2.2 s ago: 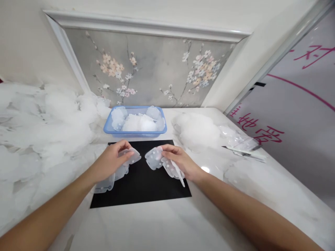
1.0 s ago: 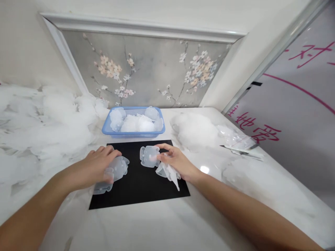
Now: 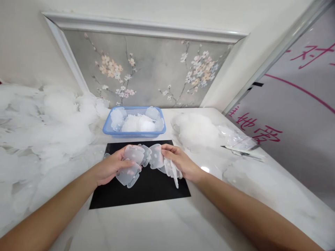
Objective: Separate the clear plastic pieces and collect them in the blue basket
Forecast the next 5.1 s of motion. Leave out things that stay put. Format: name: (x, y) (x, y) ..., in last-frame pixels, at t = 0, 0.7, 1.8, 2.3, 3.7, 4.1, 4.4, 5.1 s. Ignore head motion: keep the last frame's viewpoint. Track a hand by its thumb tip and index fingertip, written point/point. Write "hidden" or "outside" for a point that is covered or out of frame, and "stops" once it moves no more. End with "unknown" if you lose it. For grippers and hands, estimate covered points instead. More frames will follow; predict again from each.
bunch of clear plastic pieces: (172, 169) (171, 177) (172, 172) (174, 177) (171, 182) (169, 182) (170, 187) (176, 181)
clear plastic piece: (156, 156) (165, 162) hidden hidden hidden hidden hidden hidden
clear plastic piece: (142, 155) (148, 154) (150, 157) (163, 171) hidden hidden hidden hidden
clear plastic piece: (133, 155) (133, 161) (129, 148) (138, 151) (160, 176) hidden hidden hidden
clear plastic piece: (128, 174) (126, 180) (118, 170) (116, 179) (137, 159) (138, 164) (139, 176) (148, 163)
left hand: (139, 162)/(140, 151) (138, 165)/(134, 164) (133, 150)/(132, 152) (135, 161)/(142, 147) (125, 138)/(138, 140) (130, 142)/(142, 143) (142, 163)/(146, 149) (105, 168)/(109, 156)
right hand: (160, 150)/(159, 153) (164, 159)/(157, 146) (159, 152)/(156, 151) (157, 158)/(168, 162) (154, 165)/(151, 147) (154, 165)/(147, 163) (153, 169)/(142, 163) (155, 159)/(155, 165)

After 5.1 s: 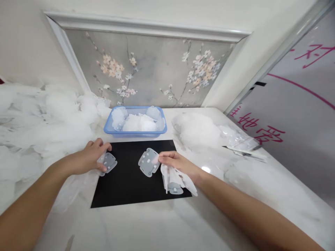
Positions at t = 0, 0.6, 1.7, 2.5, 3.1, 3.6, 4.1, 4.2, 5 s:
clear plastic piece: (107, 162) (134, 164) (135, 170) (135, 170) (147, 166) (153, 158) (157, 155) (157, 155) (154, 154)
clear plastic piece: hidden hidden hidden hidden hidden (139, 177) (143, 160) (136, 152) (139, 153)
left hand: (106, 167)/(110, 155) (143, 166)/(139, 157) (96, 144)/(92, 134) (62, 157)/(73, 144) (130, 182)/(126, 165) (139, 177)/(135, 169) (141, 156)/(135, 160) (137, 147)/(133, 151) (134, 144)/(144, 145)
right hand: (156, 158)/(156, 165) (156, 160)/(159, 166) (143, 155)/(139, 156) (144, 173)/(135, 173) (150, 170)/(146, 160) (158, 155)/(160, 154) (164, 150)/(161, 145) (165, 151)/(161, 145) (162, 157)/(158, 157)

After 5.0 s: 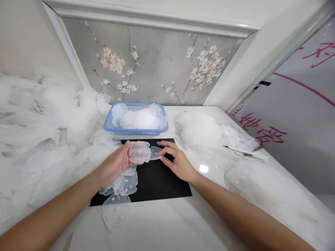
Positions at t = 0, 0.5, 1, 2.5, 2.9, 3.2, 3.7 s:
clear plastic piece: (154, 153) (161, 150) (166, 166) (174, 165) (168, 174) (165, 180) (173, 175)
clear plastic piece: (139, 152) (138, 151) (143, 158) (159, 154) hidden hidden hidden
clear plastic piece: (129, 171) (129, 171) (129, 171) (138, 161) (142, 160) (142, 161) (154, 157)
left hand: (135, 142)/(144, 144) (139, 156)/(140, 147) (138, 172)/(147, 145) (140, 153)/(135, 161) (135, 145)/(138, 149) (135, 144)/(141, 149) (128, 190)/(140, 180)
right hand: (163, 156)/(158, 156) (166, 147)/(164, 144) (157, 166)/(151, 153) (167, 145)/(162, 144) (158, 161)/(169, 167) (153, 171)/(146, 164) (162, 150)/(157, 150)

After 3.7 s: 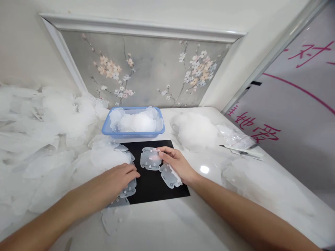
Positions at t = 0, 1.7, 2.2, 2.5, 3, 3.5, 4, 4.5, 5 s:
clear plastic piece: (171, 176) (173, 180) (173, 179) (173, 177) (174, 175) (172, 178) (172, 179) (173, 166) (172, 170)
clear plastic piece: (151, 158) (152, 166) (153, 165) (154, 163) (154, 159) (152, 169) (153, 167) (159, 153) hidden
clear plastic piece: (127, 187) (127, 187) (127, 187) (131, 184) (138, 181) (137, 184) (140, 183) (146, 170) (146, 164)
left hand: (127, 192)/(138, 182) outside (130, 196)/(151, 198) unknown
right hand: (158, 151)/(154, 152) (159, 155)/(161, 158) (159, 154)/(160, 157) (160, 154)/(160, 156) (161, 151)/(163, 153) (156, 156)/(159, 159) (155, 159)/(154, 160) (164, 145)/(163, 147) (160, 154)/(173, 159)

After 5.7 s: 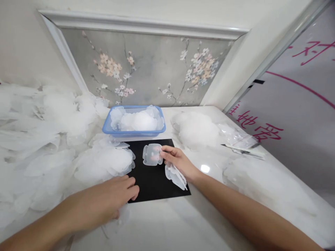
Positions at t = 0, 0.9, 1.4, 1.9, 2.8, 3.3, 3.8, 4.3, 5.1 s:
clear plastic piece: (176, 176) (183, 161) (169, 179) (169, 182) (173, 180) (174, 177) (174, 172) (173, 175) (174, 179)
clear plastic piece: (153, 154) (170, 132) hidden hidden hidden hidden hidden hidden hidden
clear plastic piece: (122, 206) (143, 178) (144, 169) (144, 164) (152, 160) (152, 157) (157, 154) hidden hidden
clear plastic piece: hidden hidden hidden hidden hidden hidden (140, 162) (140, 162) (149, 158)
left hand: (112, 214)/(125, 209) (143, 171)/(144, 160) (134, 177)/(143, 153) (129, 176)/(140, 149) (125, 153)/(129, 145) (118, 153)/(117, 161) (140, 165)/(139, 159) (133, 166)/(138, 151) (124, 169)/(137, 165)
right hand: (160, 152)/(158, 154) (175, 138)/(179, 138) (156, 159)/(155, 154) (155, 166)/(150, 153) (158, 154)/(156, 153) (159, 153)/(155, 150) (164, 149)/(162, 148) (159, 158)/(166, 162) (158, 155)/(153, 155)

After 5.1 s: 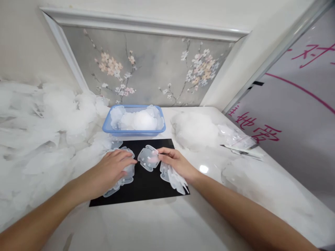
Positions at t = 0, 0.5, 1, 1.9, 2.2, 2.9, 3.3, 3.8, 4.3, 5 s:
clear plastic piece: hidden hidden (138, 175) (136, 168) (140, 165) (154, 154) (155, 154) (167, 155) hidden hidden
clear plastic piece: hidden hidden hidden hidden hidden hidden hidden (145, 167) (147, 167) (152, 162)
left hand: (124, 168)/(137, 164) (121, 170)/(132, 172) (136, 173)/(135, 177) (131, 165)/(135, 154) (132, 168)/(139, 151) (127, 162)/(129, 156) (130, 155)/(123, 159) (143, 156)/(141, 159) (143, 157)/(143, 158) (146, 165)/(145, 165)
right hand: (158, 154)/(153, 155) (159, 153)/(155, 152) (159, 152)/(157, 153) (137, 118)/(135, 124) (157, 162)/(150, 148) (166, 139)/(155, 148) (165, 140)/(156, 150) (161, 152)/(169, 154) (156, 163)/(148, 159) (154, 163)/(155, 161)

